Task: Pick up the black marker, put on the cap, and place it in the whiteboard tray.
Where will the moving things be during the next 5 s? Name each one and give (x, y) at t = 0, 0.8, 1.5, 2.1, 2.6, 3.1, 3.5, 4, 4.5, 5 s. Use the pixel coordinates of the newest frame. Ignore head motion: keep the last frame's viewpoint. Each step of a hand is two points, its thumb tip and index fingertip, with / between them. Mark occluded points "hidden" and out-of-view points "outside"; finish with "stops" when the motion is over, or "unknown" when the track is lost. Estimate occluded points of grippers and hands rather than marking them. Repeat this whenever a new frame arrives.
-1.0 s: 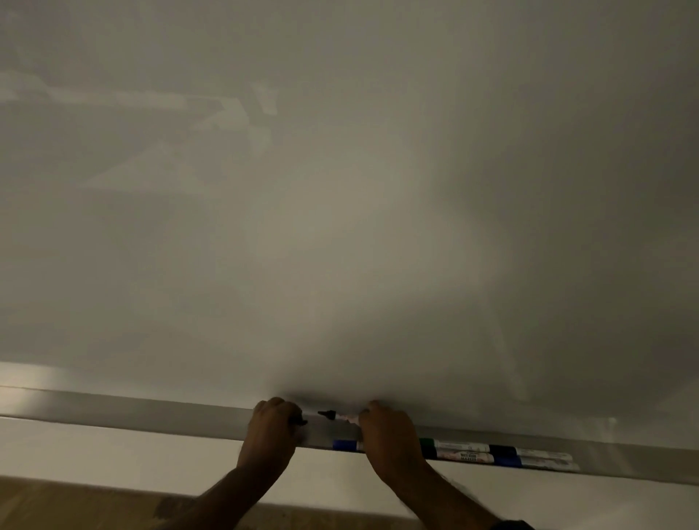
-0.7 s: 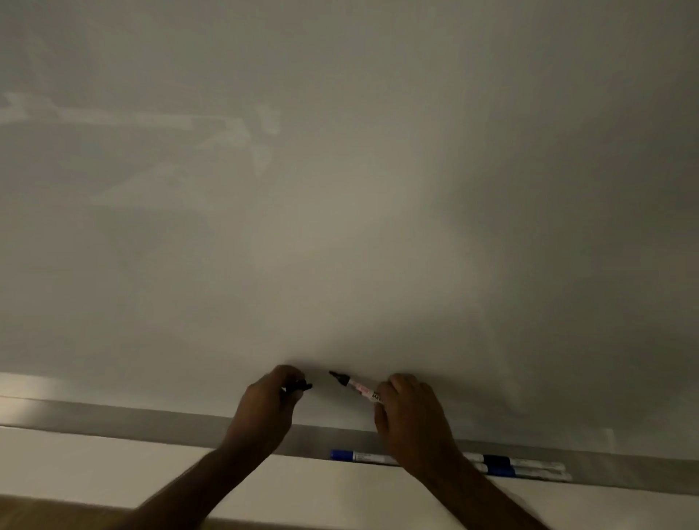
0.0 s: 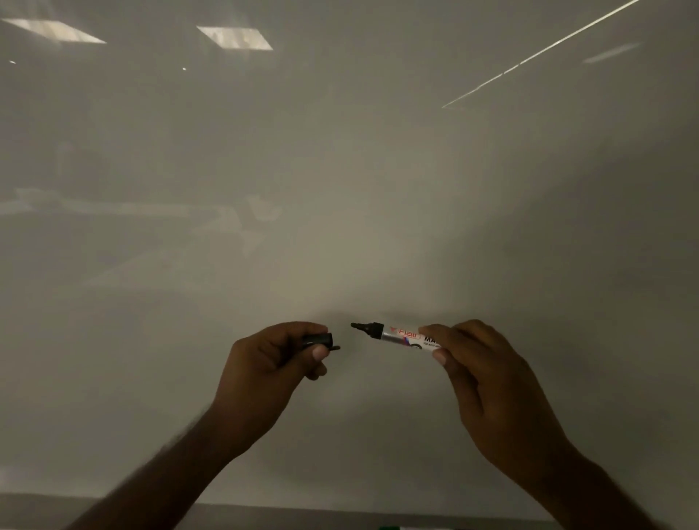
black whiteboard marker: (411, 339) (429, 339) (433, 326) (413, 330) (381, 387) (356, 476) (350, 495) (339, 517) (336, 526) (340, 524)
black marker cap: (318, 341) (361, 338) (371, 326) (359, 327) (338, 380) (324, 474) (322, 493) (315, 512) (313, 523) (317, 523)
left hand: (322, 349)/(327, 332) (365, 349)/(372, 327) (367, 324)/(383, 323) (361, 352)/(368, 320) (333, 385)/(342, 375) (316, 475)/(325, 474) (314, 494)/(324, 495) (305, 516)/(317, 506) (306, 518)/(312, 520) outside/(316, 509)
right hand: (443, 348)/(424, 326) (466, 345)/(437, 322) (457, 331)/(433, 314) (427, 327)/(415, 336) (391, 391)/(383, 394) (366, 473)/(360, 473) (360, 494)/(360, 507) (358, 519)/(345, 510) (355, 529)/(345, 518) outside/(349, 516)

